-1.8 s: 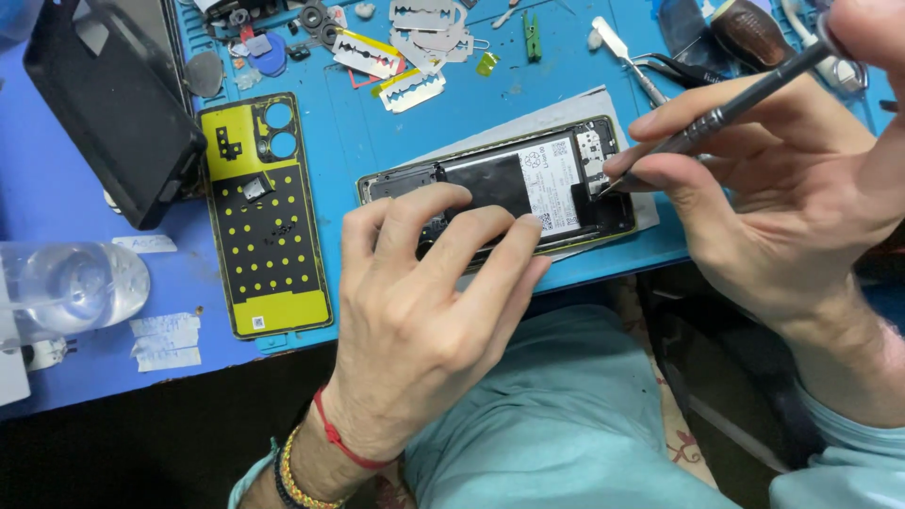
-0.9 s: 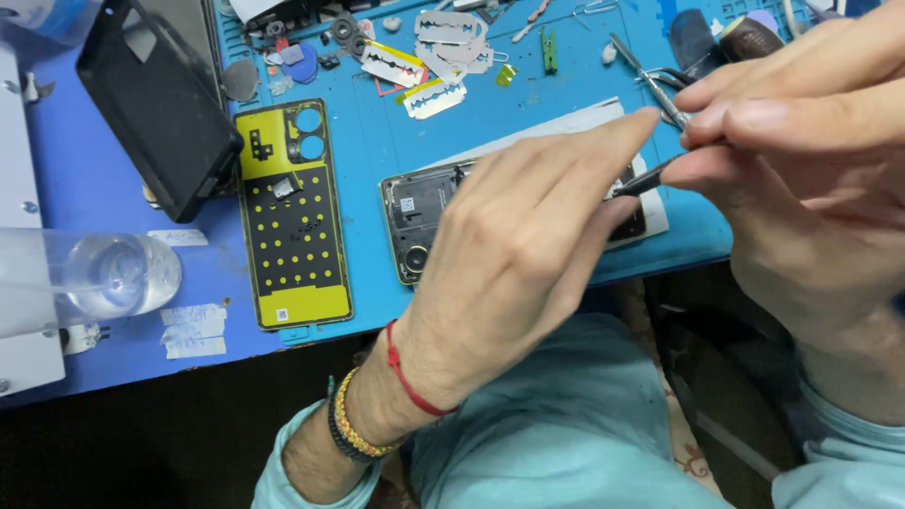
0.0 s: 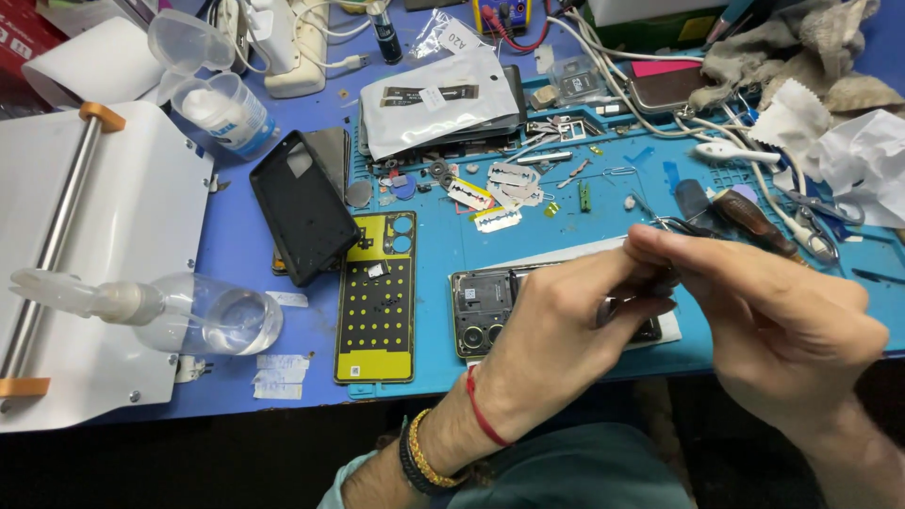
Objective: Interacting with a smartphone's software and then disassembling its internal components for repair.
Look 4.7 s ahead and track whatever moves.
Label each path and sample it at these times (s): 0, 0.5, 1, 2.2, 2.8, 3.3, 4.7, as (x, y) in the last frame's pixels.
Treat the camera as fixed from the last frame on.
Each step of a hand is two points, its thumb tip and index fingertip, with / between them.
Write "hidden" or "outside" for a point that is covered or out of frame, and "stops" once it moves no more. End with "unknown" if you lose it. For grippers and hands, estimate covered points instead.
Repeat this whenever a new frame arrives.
gray precision screwdriver: (653, 281) (675, 271) (683, 272) (699, 270) stops
left hand: (665, 300)/(662, 278) (618, 320)/(613, 276) (614, 326)/(605, 317) (606, 317)/(601, 320) stops
right hand: (676, 268)/(667, 240) (670, 262)/(673, 223) (712, 257)/(715, 210) (721, 261)/(714, 211) (728, 258)/(716, 211) (724, 257)/(716, 211) (724, 297)/(703, 217)

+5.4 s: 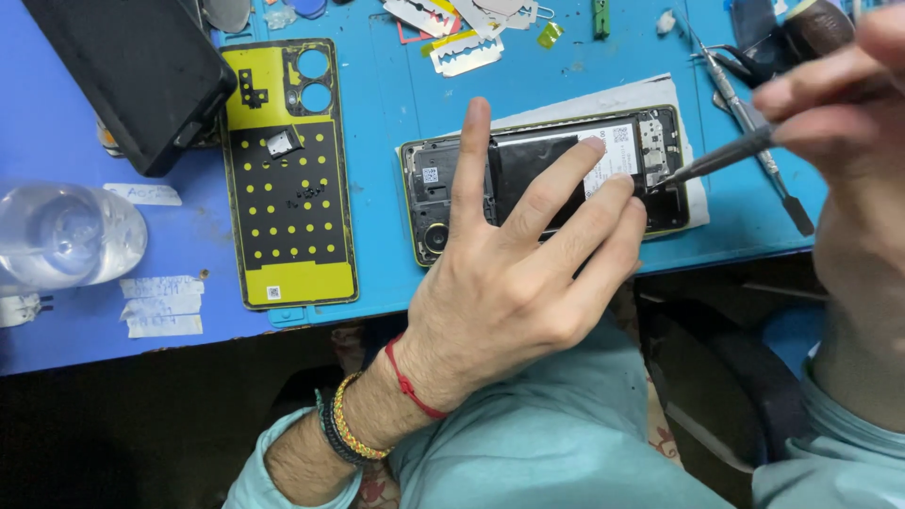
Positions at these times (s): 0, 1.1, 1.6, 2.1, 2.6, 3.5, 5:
gray precision screwdriver: (756, 140) hidden hidden hidden (742, 174) hidden (796, 148)
left hand: (635, 209)/(621, 217) (638, 209)/(624, 217) (638, 221)/(631, 217) (654, 261)/(654, 219) (658, 218)/(628, 168) (225, 182)/(264, 200) (858, 179)/(792, 140)
right hand: (823, 120)/(822, 50) (866, 211)/(790, 93) (724, 211)/(668, 170) (707, 192)/(689, 198) (663, 180)/(658, 173) (810, 80)/(779, 18) (869, 132)/outside

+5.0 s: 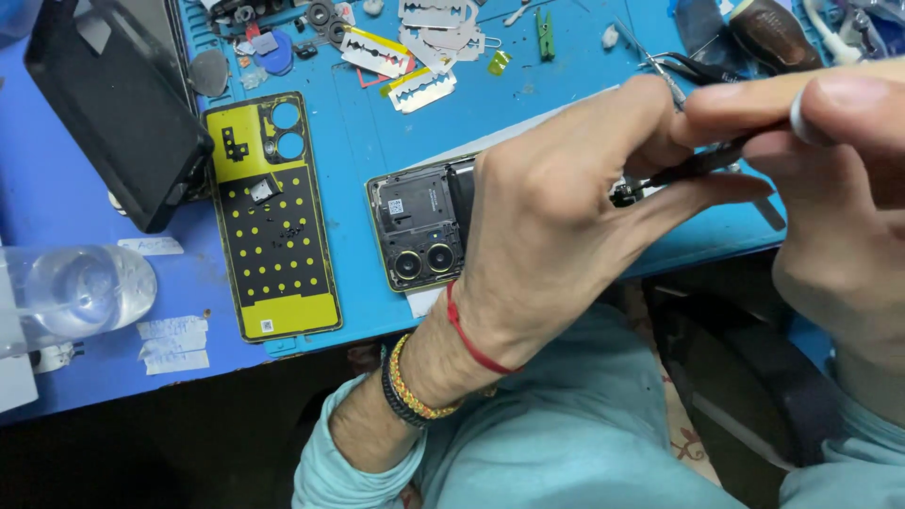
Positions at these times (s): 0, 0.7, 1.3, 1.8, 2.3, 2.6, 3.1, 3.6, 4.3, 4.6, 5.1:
gray precision screwdriver: (707, 160) (736, 145) (753, 136) (738, 140) (726, 205) (720, 235) (706, 217) (688, 194) (729, 134) (747, 109) (776, 67)
left hand: (750, 189)/(690, 156) (708, 237)/(665, 142) (639, 242)/(622, 225) (636, 246)/(618, 228) (636, 248)/(615, 232) (633, 257)/(620, 233) (645, 291)/(628, 244) (554, 242)/(562, 234) (271, 243)/(269, 250) (255, 230)/(253, 211) (648, 243)/(580, 137)
right hand: (787, 134)/(811, 97) (792, 125)/(786, 60) (824, 101)/(807, 32) (789, 102)/(780, 23) (804, 120)/(763, 55) (725, 188)/(652, 169) (678, 215)/(662, 198) (593, 207)/(591, 208) unknown

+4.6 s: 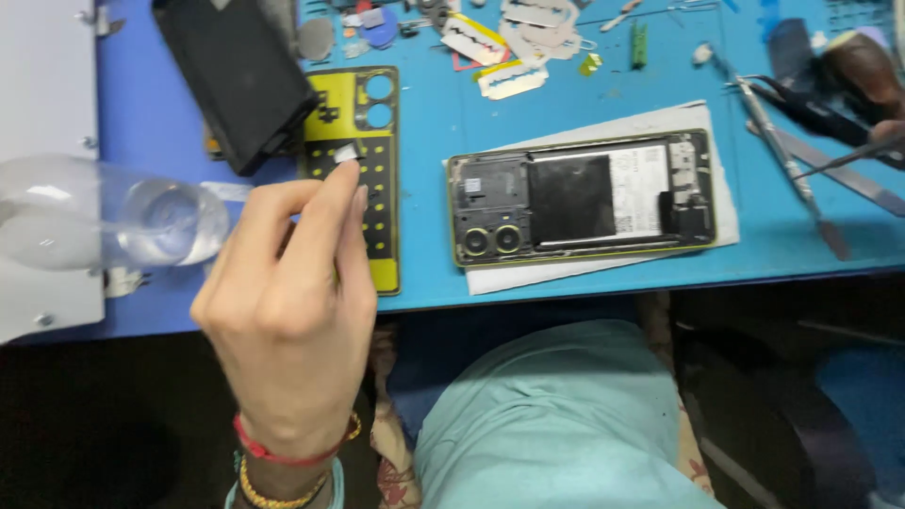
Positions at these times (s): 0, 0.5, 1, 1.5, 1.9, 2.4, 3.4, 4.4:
gray precision screwdriver: (841, 133) (875, 97) (877, 112) (850, 136) (854, 158) (858, 142) (820, 144) (821, 128)
opened smartphone with exposed battery: (581, 198) (582, 207) (585, 210) (587, 207) (587, 208) (591, 205) (592, 213) (582, 210)
left hand: (351, 187)/(355, 168) (716, 253)/(669, 141) (723, 252)/(669, 155) (723, 249)/(670, 155) (720, 249)/(670, 157) (718, 252)/(673, 157) (798, 185)/(828, 130) (717, 288)/(666, 221)

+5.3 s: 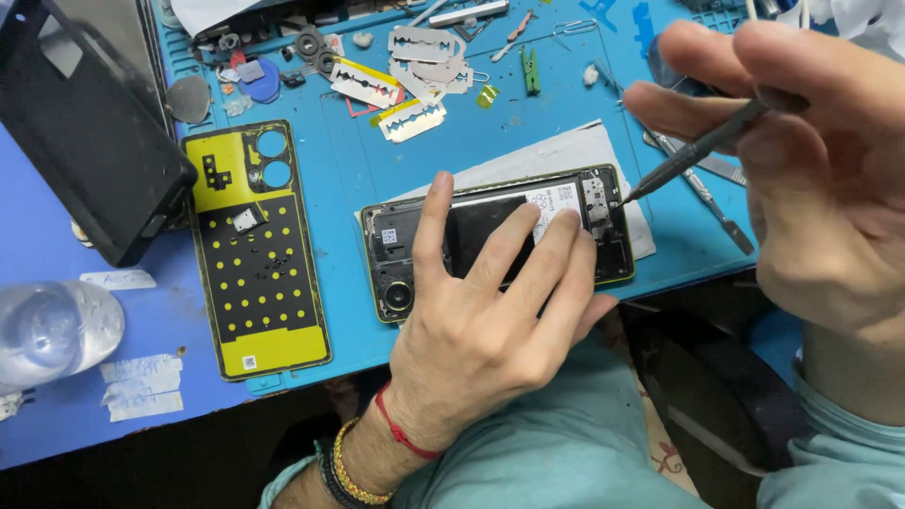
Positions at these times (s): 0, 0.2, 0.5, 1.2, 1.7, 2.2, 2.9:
gray precision screwdriver: (703, 146) (704, 163) (698, 169) (707, 148) (728, 203) (698, 210) (660, 220)
opened smartphone with exposed battery: (498, 243) (498, 242) (496, 242) (494, 242) (493, 242) (493, 242) (477, 259)
left hand: (620, 288)/(584, 243) (618, 287)/(581, 241) (616, 287)/(581, 241) (616, 285)/(579, 240) (613, 286)/(577, 244) (610, 283)/(576, 241) (555, 249)/(551, 225)
right hand: (761, 130)/(752, 48) (749, 134)/(770, 52) (743, 146)/(759, 68) (754, 167)/(762, 45) (714, 175)/(658, 162) (664, 208)/(624, 185) (617, 196)/(602, 183)

